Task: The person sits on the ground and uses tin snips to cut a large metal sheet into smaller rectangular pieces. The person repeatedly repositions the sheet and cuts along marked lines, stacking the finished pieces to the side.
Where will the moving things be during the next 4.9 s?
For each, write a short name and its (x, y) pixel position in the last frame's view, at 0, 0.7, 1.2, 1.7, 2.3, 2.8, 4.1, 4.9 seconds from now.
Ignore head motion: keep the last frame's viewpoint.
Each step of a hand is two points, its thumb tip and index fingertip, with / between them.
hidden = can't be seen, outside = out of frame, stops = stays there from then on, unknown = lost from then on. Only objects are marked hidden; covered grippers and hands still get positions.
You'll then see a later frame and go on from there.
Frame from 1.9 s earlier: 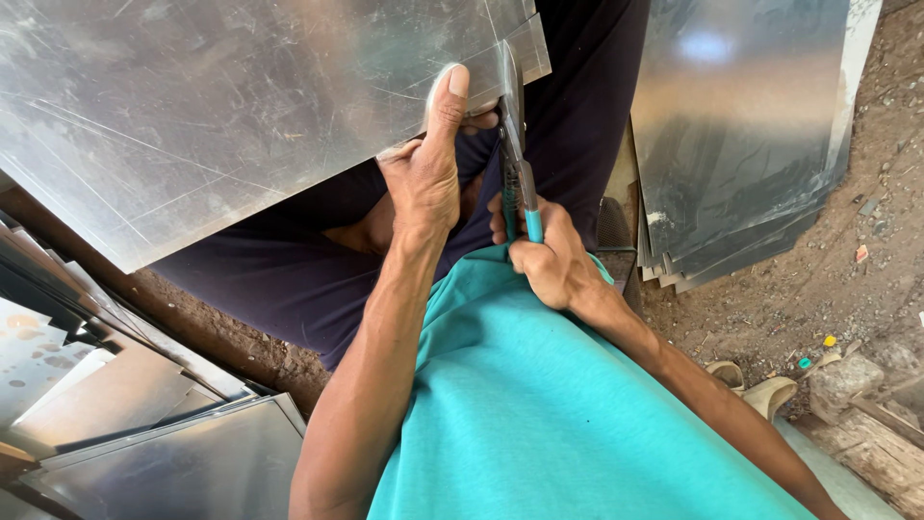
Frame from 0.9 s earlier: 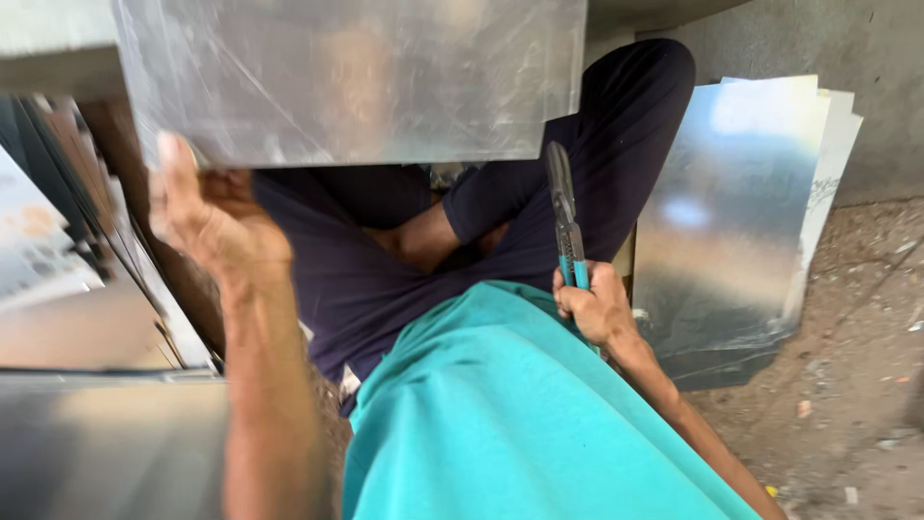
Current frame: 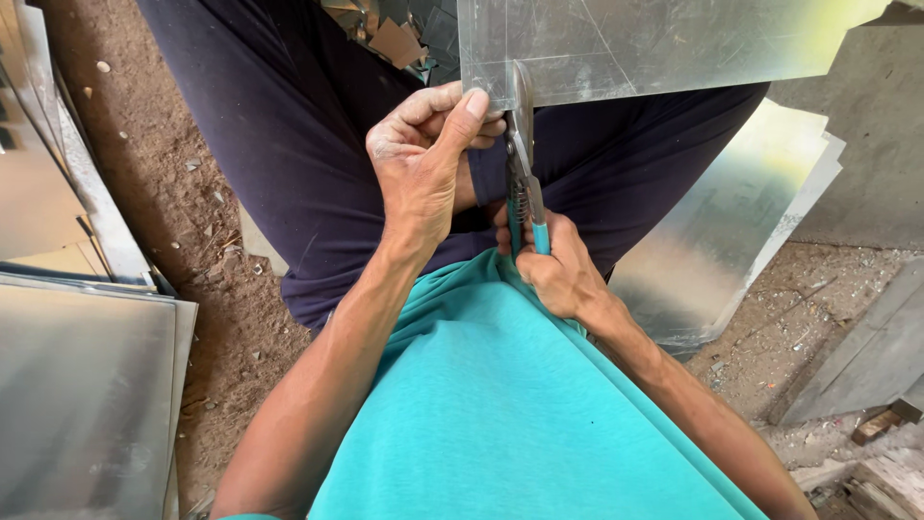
tin snips with teal handles: (524, 173) (570, 214) (647, 201) (649, 194) (649, 233) (625, 219) (551, 156) (634, 180)
scratched shiny metal sheet: (650, 40) outside outside outside outside outside (740, 27) outside
left hand: (476, 103)/(479, 91) (493, 46)/(491, 111) (694, 123)/(686, 113) (681, 126)/(672, 116) (680, 140)/(657, 123) (578, 32)/(588, 53) outside/(501, 9) (663, 105)/(653, 97)
right hand: (527, 261)/(504, 232) (580, 284)/(556, 253) (599, 263)/(590, 221) (603, 250)/(591, 243) (622, 280)/(612, 276) (601, 286)/(589, 281) (546, 240)/(540, 243) (602, 254)/(589, 207)

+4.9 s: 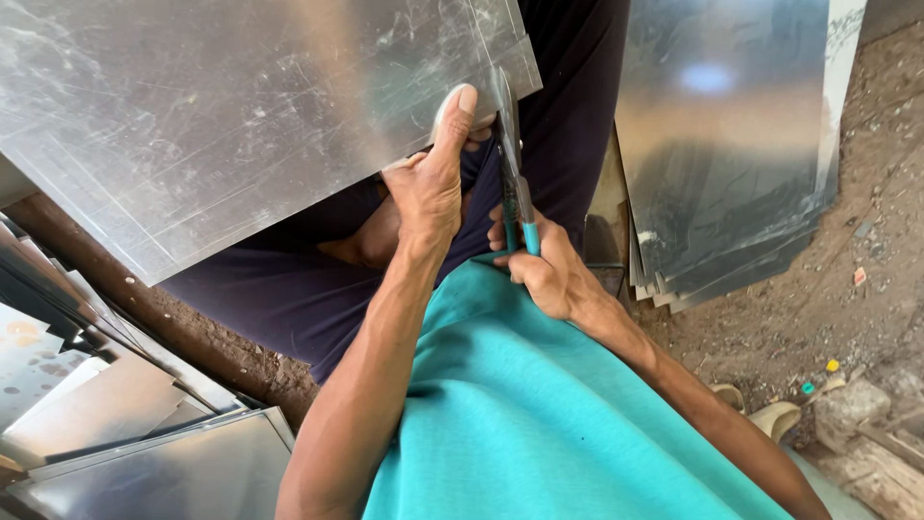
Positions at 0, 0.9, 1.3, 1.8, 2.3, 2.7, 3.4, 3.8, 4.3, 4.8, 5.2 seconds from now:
tin snips with teal handles: (514, 173) (513, 194) (489, 190) (422, 222) (406, 212) (434, 218) (562, 179) (559, 174) (540, 190) (516, 209) (541, 198)
scratched shiny metal sheet: (245, 101) (196, 109) (172, 123) (438, 21) (432, 34) (432, 27) (283, 46) (281, 49) (213, 31) outside (561, 1)
left hand: (468, 108)/(466, 97) (434, 97)/(433, 105) (8, 270)/(26, 240) (294, 203)/(298, 187) (301, 208)/(309, 198) (192, 107)/(254, 157) (531, 95)/(534, 90) (530, 99)/(531, 99) (491, 94)/(494, 111) (356, 139)/(336, 111) (586, 229)/(578, 216)
right hand: (516, 267)/(490, 221) (541, 258)/(536, 250) (528, 260)/(527, 263) (462, 306)/(436, 276) (447, 288)/(440, 279) (478, 292)/(480, 283) (547, 264)/(526, 222) (545, 263)/(531, 253) (565, 263)/(562, 250) (538, 262)/(530, 249) (517, 254)/(511, 248)

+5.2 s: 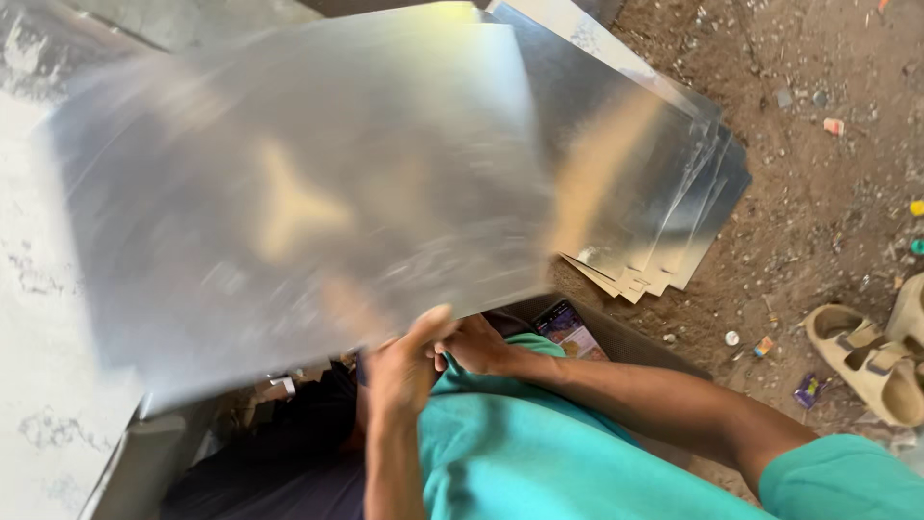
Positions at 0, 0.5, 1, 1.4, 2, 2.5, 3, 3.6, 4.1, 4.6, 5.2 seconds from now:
tin snips with teal handles: (421, 298) (437, 267) (452, 286) (412, 271) (368, 367) (297, 418) (294, 408) (359, 340) (352, 312) (356, 300) (363, 296)
scratched shiny metal sheet: (303, 202) (561, 131) (488, 136) stops
metal sheet with large white patch: (40, 332) (40, 332) (40, 332) (82, 308) (31, 408) (52, 439) (84, 443) (98, 484) (124, 432) (123, 433) (107, 465)
left hand: (440, 312)/(436, 303) (586, 218)/(573, 211) (146, 361)/(116, 353) outside (218, 505)/(216, 493) (200, 494)/(202, 475) (206, 491)/(207, 474) (186, 438)/(247, 438) (265, 320)/(272, 304) (269, 323)/(272, 307) (221, 414)/(207, 398)
right hand: (442, 347)/(436, 345) (448, 324)/(434, 323) (449, 326)/(435, 324) (425, 327)/(412, 326) (423, 399)/(418, 399) (363, 456)/(347, 432) (359, 435)/(354, 433) (413, 377)/(394, 360) (395, 377)/(370, 348) (398, 354)/(400, 348) (432, 331)/(429, 329)

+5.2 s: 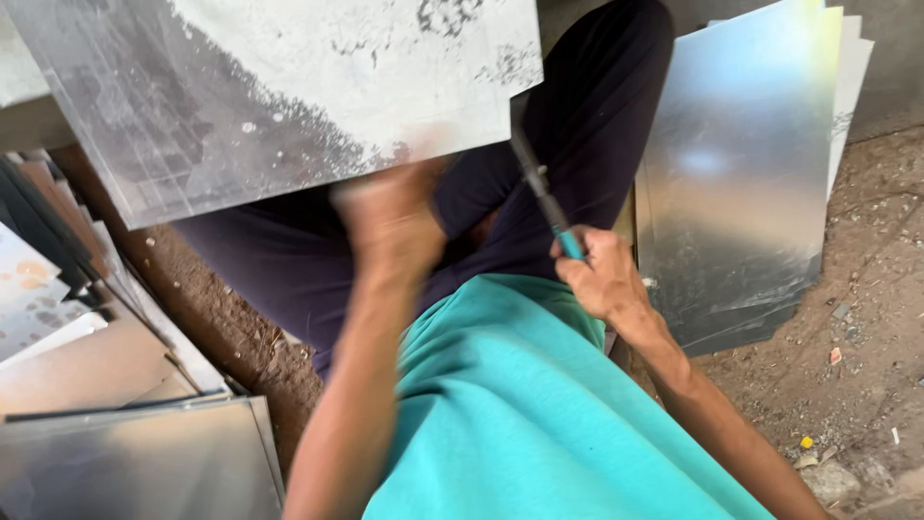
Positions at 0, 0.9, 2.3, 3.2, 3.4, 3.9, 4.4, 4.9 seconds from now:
tin snips with teal handles: (540, 185) (446, 223) (589, 190) (577, 194) (580, 203) (495, 234) (485, 221) (489, 217)
metal sheet with large white patch: (289, 87) (438, 73) (387, 57) (315, 64) (296, 64) (511, 31) (515, 77) (534, 75)
left hand: (391, 154)/(376, 125) (350, 191)/(358, 181) (574, 114)/(574, 116) (449, 150)/(445, 131) (135, 157)/(152, 140) (371, 177)/(375, 161) (389, 195)/(394, 183) (337, 92)/(359, 141)
right hand: (566, 267)/(560, 262) (479, 304)/(450, 270) (572, 271)/(554, 232) (596, 267)/(590, 263) (579, 276)/(576, 276) (529, 316)/(500, 292) (521, 300)/(492, 272) (528, 288)/(522, 288)

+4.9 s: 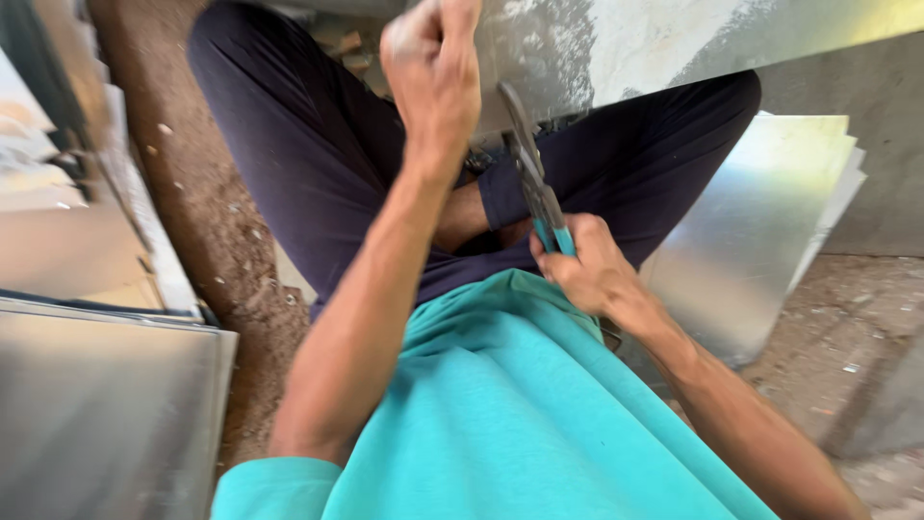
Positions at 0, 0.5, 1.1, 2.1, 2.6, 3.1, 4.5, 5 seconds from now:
tin snips with teal handles: (536, 181) (608, 189) (612, 172) (599, 190) (532, 172) (536, 157) (628, 176) (618, 196)
metal sheet with large white patch: (664, 43) outside (419, 4) outside (649, 40) (649, 39) outside outside
left hand: outside/(450, 49) (605, 95)/(602, 97) (611, 102)/(604, 102) outside (484, 84)/(489, 85) (487, 78)/(483, 84) (647, 103)/(642, 101) (626, 103)/(585, 66)
right hand: (552, 262)/(544, 261) (580, 271)/(563, 231) (590, 246)/(575, 225) (587, 260)/(579, 257) (539, 265)/(510, 227) (544, 241)/(533, 237) (601, 237)/(588, 234) (615, 249)/(608, 246)

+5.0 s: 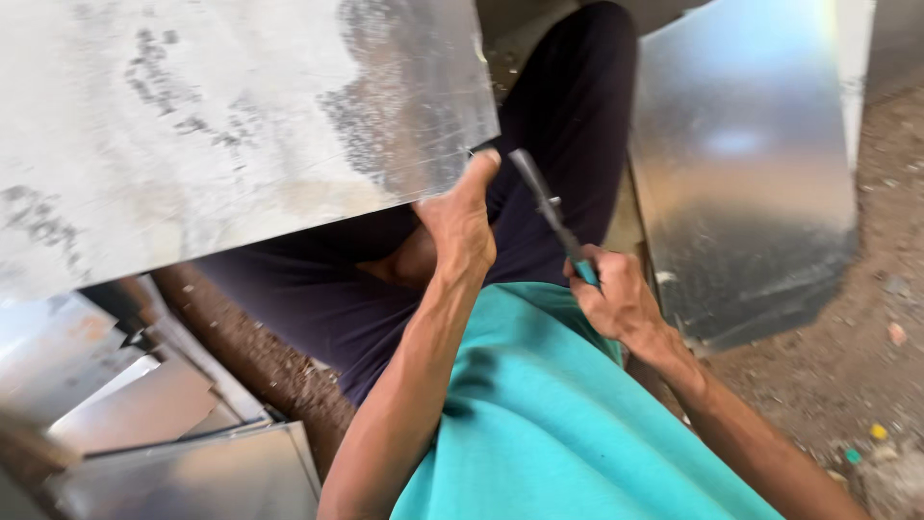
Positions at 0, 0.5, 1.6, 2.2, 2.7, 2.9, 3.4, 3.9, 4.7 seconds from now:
tin snips with teal handles: (553, 217) (541, 260) (576, 202) (545, 198) (440, 233) (413, 226) (396, 212) (457, 217) (533, 172)
metal sheet with large white patch: (231, 116) (271, 81) (739, 145) stops
metal sheet with dark smudges: hidden hidden outside outside outside (294, 24) (290, 75) (303, 106) (306, 97)
left hand: (491, 152)/(446, 135) (441, 237)/(415, 208) (222, 95)/(189, 58) outside (266, 221)/(260, 200) (272, 219)/(281, 202) (281, 222)/(290, 206) (232, 163)/(293, 190) (489, 111)/(488, 101)
right hand: (571, 269)/(567, 267) (530, 304)/(520, 298) (545, 274)/(532, 260) (529, 264)/(515, 254) (484, 304)/(460, 281) (457, 301)/(432, 273) (445, 279)/(430, 268) (506, 276)/(490, 261) (542, 259)/(521, 228)

